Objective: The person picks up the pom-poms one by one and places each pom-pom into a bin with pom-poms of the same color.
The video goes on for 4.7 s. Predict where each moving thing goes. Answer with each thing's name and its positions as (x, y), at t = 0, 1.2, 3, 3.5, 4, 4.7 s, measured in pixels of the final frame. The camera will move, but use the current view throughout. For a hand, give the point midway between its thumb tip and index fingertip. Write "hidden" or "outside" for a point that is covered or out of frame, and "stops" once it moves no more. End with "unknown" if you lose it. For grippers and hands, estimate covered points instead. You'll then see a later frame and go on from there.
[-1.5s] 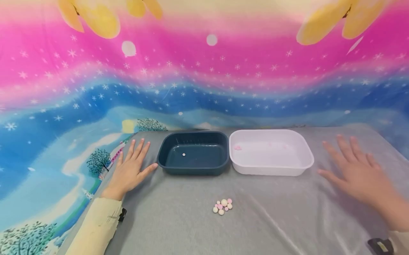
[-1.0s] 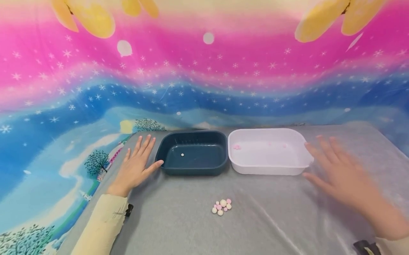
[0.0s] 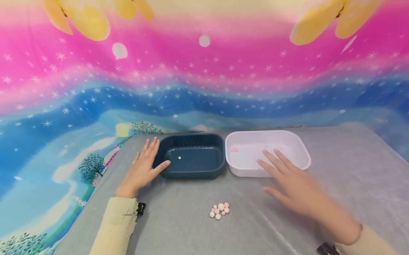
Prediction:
medium white pom-pom: (227, 210) (227, 210) (229, 213) (230, 211) (229, 207) (227, 200)
right hand: (262, 175) (230, 209) (232, 218) (232, 215) (231, 212) (229, 205)

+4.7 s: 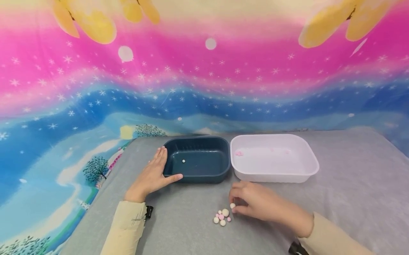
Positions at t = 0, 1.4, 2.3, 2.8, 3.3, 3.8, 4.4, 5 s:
medium white pom-pom: (233, 205) (223, 186) (215, 174) (212, 167) (210, 161) (206, 158) stops
right hand: (235, 211) (225, 190) (216, 177) (213, 170) (211, 164) (207, 161) (208, 155) (212, 156)

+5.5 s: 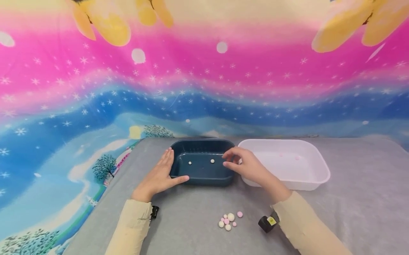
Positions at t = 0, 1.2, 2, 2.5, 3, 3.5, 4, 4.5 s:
right hand: (225, 163) (233, 186) (231, 202) (231, 211) (232, 219) (235, 223) stops

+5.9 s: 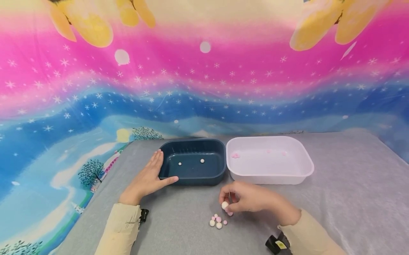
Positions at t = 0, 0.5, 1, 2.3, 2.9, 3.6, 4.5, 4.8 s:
large white pom-pom: (225, 205) (225, 202) (223, 196) (213, 178) (211, 166) (208, 158) (207, 150) (187, 175)
right hand: (227, 212) (226, 207) (225, 199) (215, 180) (211, 170) (209, 160) (210, 150) (212, 149)

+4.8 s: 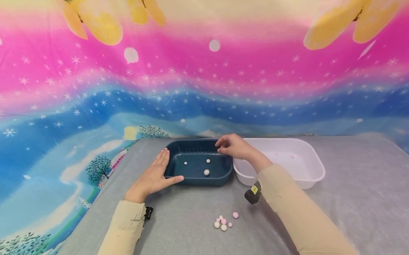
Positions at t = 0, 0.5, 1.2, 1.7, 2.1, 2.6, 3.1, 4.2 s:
right hand: (219, 149) (220, 149) (224, 153) (225, 162) (223, 170) (223, 183) (221, 197) (223, 215)

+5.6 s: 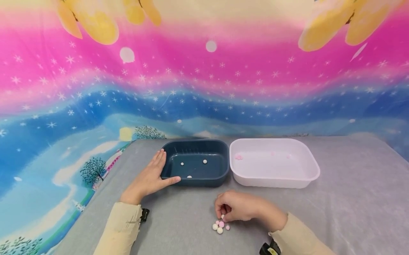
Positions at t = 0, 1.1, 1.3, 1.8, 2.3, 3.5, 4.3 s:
small white pom-pom: (222, 216) (221, 213) (221, 212) (222, 212) (221, 211) (218, 190) (215, 178)
right hand: (226, 222) (223, 217) (223, 217) (222, 216) (222, 215) (218, 193) (216, 181)

